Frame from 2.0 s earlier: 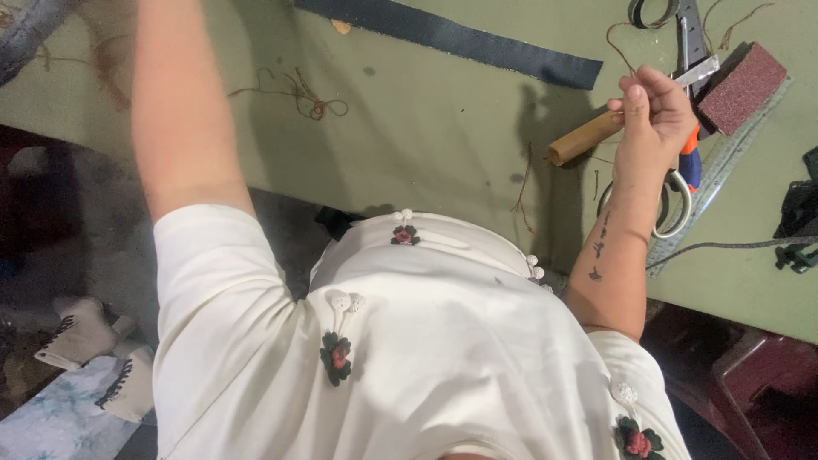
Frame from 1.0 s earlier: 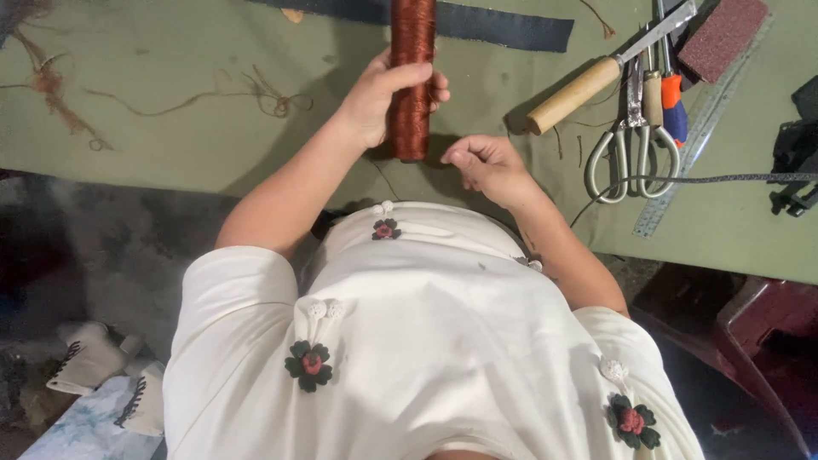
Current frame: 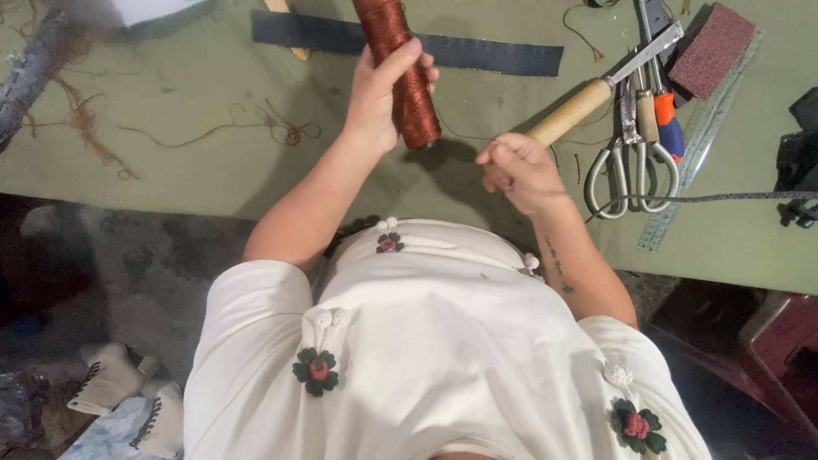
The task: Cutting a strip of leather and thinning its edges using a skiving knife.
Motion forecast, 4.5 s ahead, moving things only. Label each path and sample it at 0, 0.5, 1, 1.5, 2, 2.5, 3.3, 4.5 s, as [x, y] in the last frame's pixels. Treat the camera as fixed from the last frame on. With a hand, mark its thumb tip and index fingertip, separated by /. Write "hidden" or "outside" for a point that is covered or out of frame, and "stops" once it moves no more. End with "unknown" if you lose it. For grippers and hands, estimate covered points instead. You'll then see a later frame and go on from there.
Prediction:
spool of reddish-brown thread: [397, 66] [363, 76] [352, 69] [354, 72] [355, 92] [353, 94] [342, 101] [383, 107]
long strand of brown thread: [463, 138] [485, 83] [511, 70] [533, 67] [533, 71] [544, 77] [526, 79] [466, 93]
left hand: [418, 45]/[408, 45] [365, 54]/[385, 54] [333, 45]/[368, 50] [305, 38]/[365, 38] [346, 70]/[366, 63] [364, 75]/[365, 65] [330, 55]/[358, 60] [373, 61]/[401, 58]
right hand: [496, 148]/[482, 162] [600, 106]/[589, 113] [632, 94]/[618, 101] [677, 86]/[657, 98] [702, 89]/[681, 100] [731, 97]/[708, 102] [762, 101]/[736, 105] [526, 111]/[527, 119]

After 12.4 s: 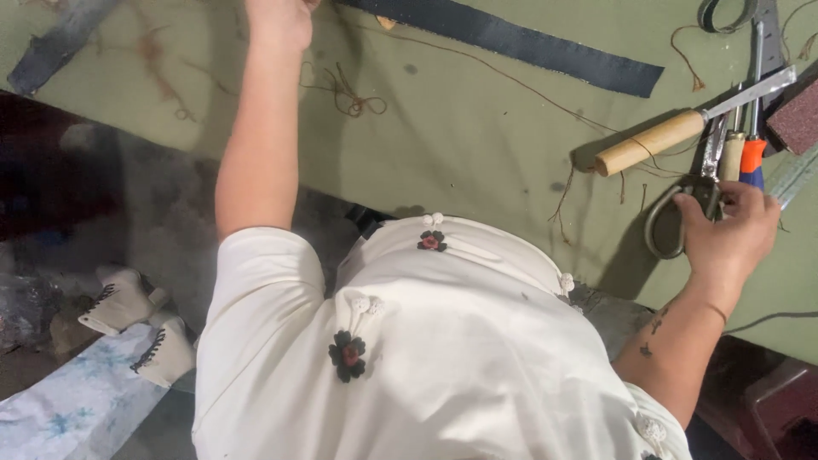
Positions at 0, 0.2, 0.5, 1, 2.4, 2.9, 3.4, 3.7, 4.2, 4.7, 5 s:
large metal scissors: [704, 181] [697, 181] [682, 191] [785, 220] outside outside outside outside outside outside [446, 64]
long strand of brown thread: hidden [520, 83] [516, 85] [537, 95] hidden hidden hidden hidden hidden hidden hidden
right hand: [680, 194]/[723, 186] [672, 197]/[720, 192] [658, 215]/[701, 209] [782, 228]/[765, 243] outside/[304, 31] outside/[283, 17] outside/[300, 25] outside/[307, 22] outside/[303, 8] outside/[324, 5] [453, 105]/[431, 84]

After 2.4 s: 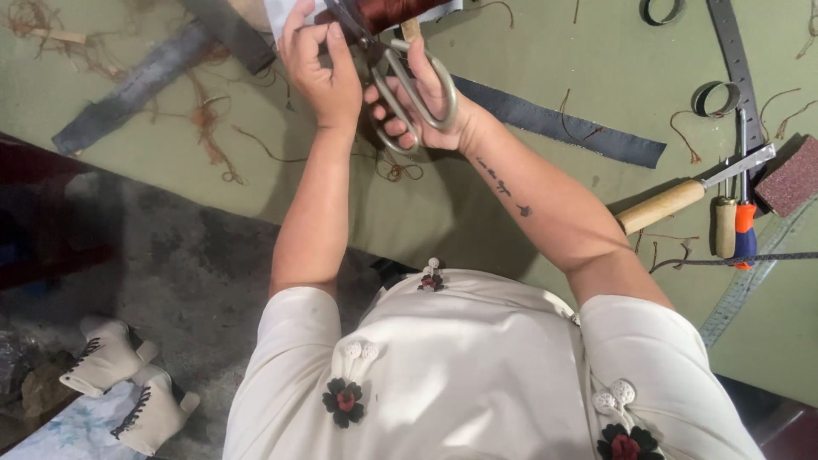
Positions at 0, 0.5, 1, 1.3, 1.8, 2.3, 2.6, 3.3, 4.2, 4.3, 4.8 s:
large metal scissors: [381, 61] [385, 55] [386, 59] [384, 56] [387, 70] [391, 58] [498, 132] outside outside stops
long strand of brown thread: hidden hidden hidden hidden hidden hidden hidden hidden [648, 201] [658, 191] [623, 127]
left hand: [330, 30]/[335, 40] [338, 36]/[347, 28] [336, 35]/[352, 40] [337, 34]/[350, 43] [342, 31]/[349, 47] [351, 37]/[354, 53] [351, 35]/[356, 55] unknown
right hand: [419, 37]/[370, 102] [425, 28]/[352, 90] [420, 33]/[367, 97] [414, 33]/[373, 94] [405, 41]/[363, 81] [414, 74]/[379, 78] [505, 168]/[479, 148] [783, 263]/[803, 267] [608, 212]/[633, 127] [595, 215]/[593, 157] [706, 190]/[693, 188]

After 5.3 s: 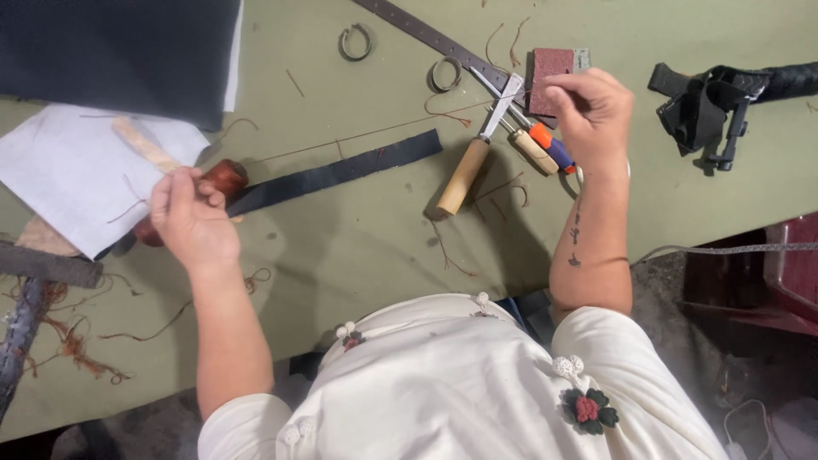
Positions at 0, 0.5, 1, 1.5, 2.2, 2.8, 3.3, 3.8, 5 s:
long strand of brown thread: [371, 133] [385, 134] [373, 149] [367, 170] [356, 180] [340, 197] [342, 199] [353, 203] [339, 235]
left hand: [182, 173]/[183, 181] [100, 227]/[107, 237] [35, 271]/[42, 281] [7, 318]/[20, 315] [4, 297]/[16, 294] [1, 288]/[10, 301] outside/[1, 301] [240, 224]/[239, 227] [240, 231]/[236, 219]
right hand: [546, 84]/[544, 85] [646, 35]/[647, 41] [662, 33]/[656, 36] [661, 34]/[653, 40] [638, 78]/[630, 83] [615, 104]/[610, 107] [580, 120]/[581, 104] [467, 193]/[466, 182] [439, 235]/[435, 238]

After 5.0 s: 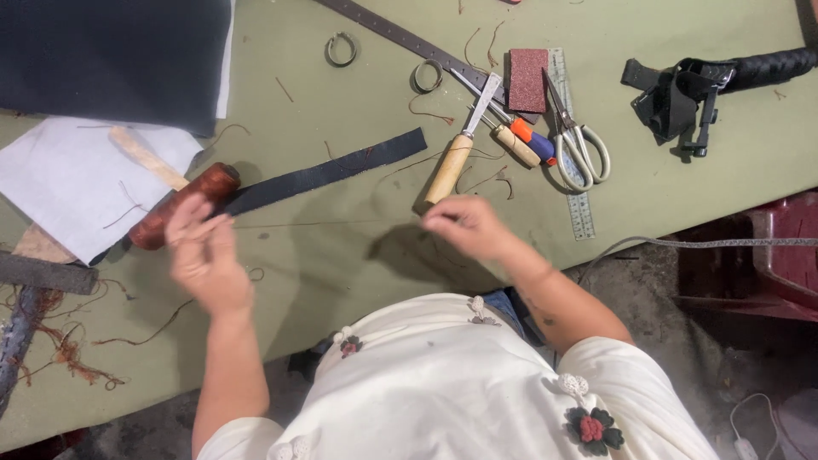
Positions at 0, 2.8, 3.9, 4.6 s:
long strand of brown thread: [326, 222] [323, 199] [288, 217] [262, 224]
left hand: [229, 220]/[225, 209] [35, 311]/[30, 314] [401, 184]/[400, 161] [340, 168]/[344, 166]
right hand: [424, 221]/[421, 225] [547, 73]/[548, 84] [402, 172]/[400, 168] [436, 164]/[442, 150]

